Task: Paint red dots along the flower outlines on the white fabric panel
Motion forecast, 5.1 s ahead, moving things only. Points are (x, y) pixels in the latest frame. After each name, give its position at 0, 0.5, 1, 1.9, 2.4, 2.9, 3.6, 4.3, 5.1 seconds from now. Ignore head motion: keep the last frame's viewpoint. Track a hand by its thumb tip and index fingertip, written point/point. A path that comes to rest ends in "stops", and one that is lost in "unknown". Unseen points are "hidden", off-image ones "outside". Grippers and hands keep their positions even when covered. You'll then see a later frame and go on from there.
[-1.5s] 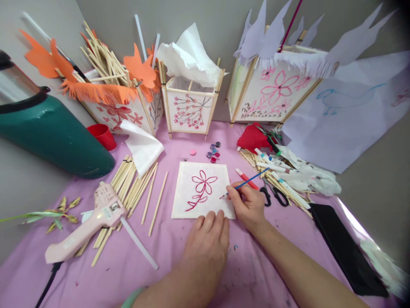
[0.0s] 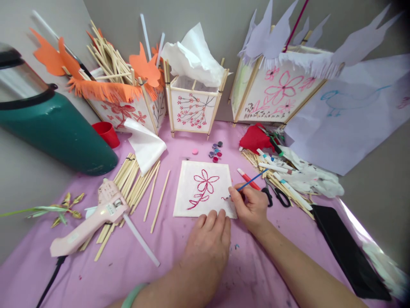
thin blue paintbrush: (247, 183) (246, 183) (245, 183) (255, 181) (244, 147) (234, 148) (256, 182) (251, 182) (249, 181)
right hand: (232, 190)/(233, 198) (231, 191)/(233, 199) (230, 191)/(230, 196) (236, 185)/(235, 189) (228, 151)/(226, 154) (222, 152)/(220, 154) (239, 187)/(238, 189) (234, 187)/(233, 191) (233, 186)/(232, 191)

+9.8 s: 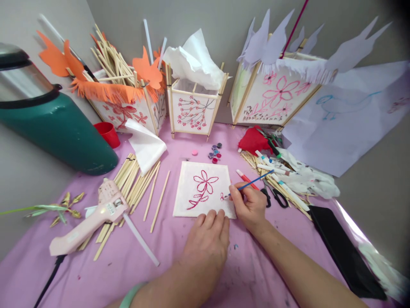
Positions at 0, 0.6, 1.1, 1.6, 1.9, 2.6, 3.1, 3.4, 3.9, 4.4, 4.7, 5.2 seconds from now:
thin blue paintbrush: (249, 183) (247, 182) (248, 182) (247, 183) (246, 182) (243, 183) (242, 183) (241, 183) (242, 184) (243, 183) (250, 181) (243, 153)
right hand: (232, 189)/(231, 195) (230, 189)/(230, 196) (231, 188)/(231, 196) (230, 189)/(230, 195) (229, 188)/(230, 195) (227, 189)/(227, 195) (226, 189)/(225, 193) (225, 188)/(225, 195) (225, 190)/(225, 198) (227, 191)/(227, 195) (232, 187)/(231, 191) (228, 157)/(226, 159)

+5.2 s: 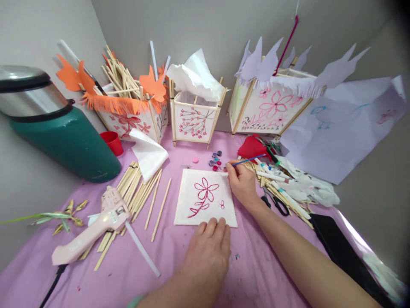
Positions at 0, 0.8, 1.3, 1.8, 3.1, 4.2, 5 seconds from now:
thin blue paintbrush: (243, 161) (250, 172) (246, 189) (243, 190) (239, 190) (239, 191) (256, 178)
right hand: (228, 165)/(226, 167) (235, 175)/(233, 178) (231, 194)/(230, 200) (229, 195)/(228, 200) (225, 195)/(224, 201) (226, 198)/(227, 205) (237, 184)/(235, 187)

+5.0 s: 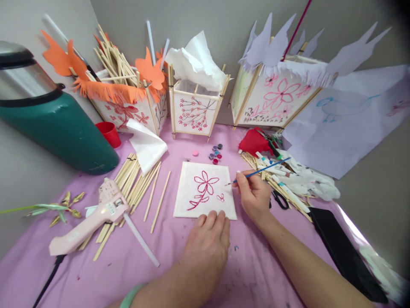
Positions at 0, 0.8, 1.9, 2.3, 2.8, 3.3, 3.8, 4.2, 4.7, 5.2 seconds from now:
thin blue paintbrush: (258, 171) (234, 151) (260, 193) (257, 192) (255, 192) (256, 190) (258, 190) (256, 191) stops
right hand: (238, 177)/(236, 180) (223, 155)/(221, 157) (240, 194)/(240, 199) (237, 194)/(237, 200) (236, 194)/(235, 199) (237, 193)/(237, 197) (240, 191)/(239, 196) (238, 193)/(238, 197) (235, 195)/(234, 201) (236, 194)/(234, 199)

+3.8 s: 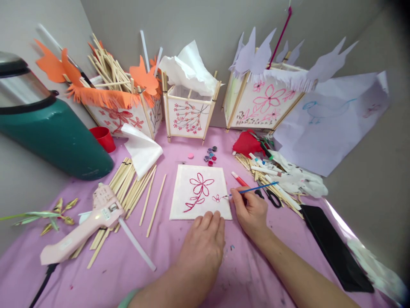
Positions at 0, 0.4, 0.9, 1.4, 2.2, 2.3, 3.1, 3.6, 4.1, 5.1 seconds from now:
thin blue paintbrush: (250, 190) (249, 191) (247, 192) (247, 192) (250, 189) (250, 189) (248, 190) (249, 188) (248, 189) (258, 174)
left hand: (220, 240)/(224, 220) (220, 239)/(224, 220) (221, 239)/(224, 219) (221, 240)/(224, 220) (221, 240)/(224, 219) (220, 238)/(223, 220) (221, 239)/(224, 220) (220, 240)/(223, 220) (221, 240)/(223, 220) (207, 224)/(210, 224)
right hand: (234, 191)/(233, 196) (232, 194)/(232, 197) (229, 195)/(228, 201) (230, 194)/(229, 199) (234, 192)/(233, 196) (233, 193)/(233, 197) (230, 194)/(229, 200) (232, 192)/(232, 196) (231, 194)/(231, 199) (239, 177)/(237, 179)

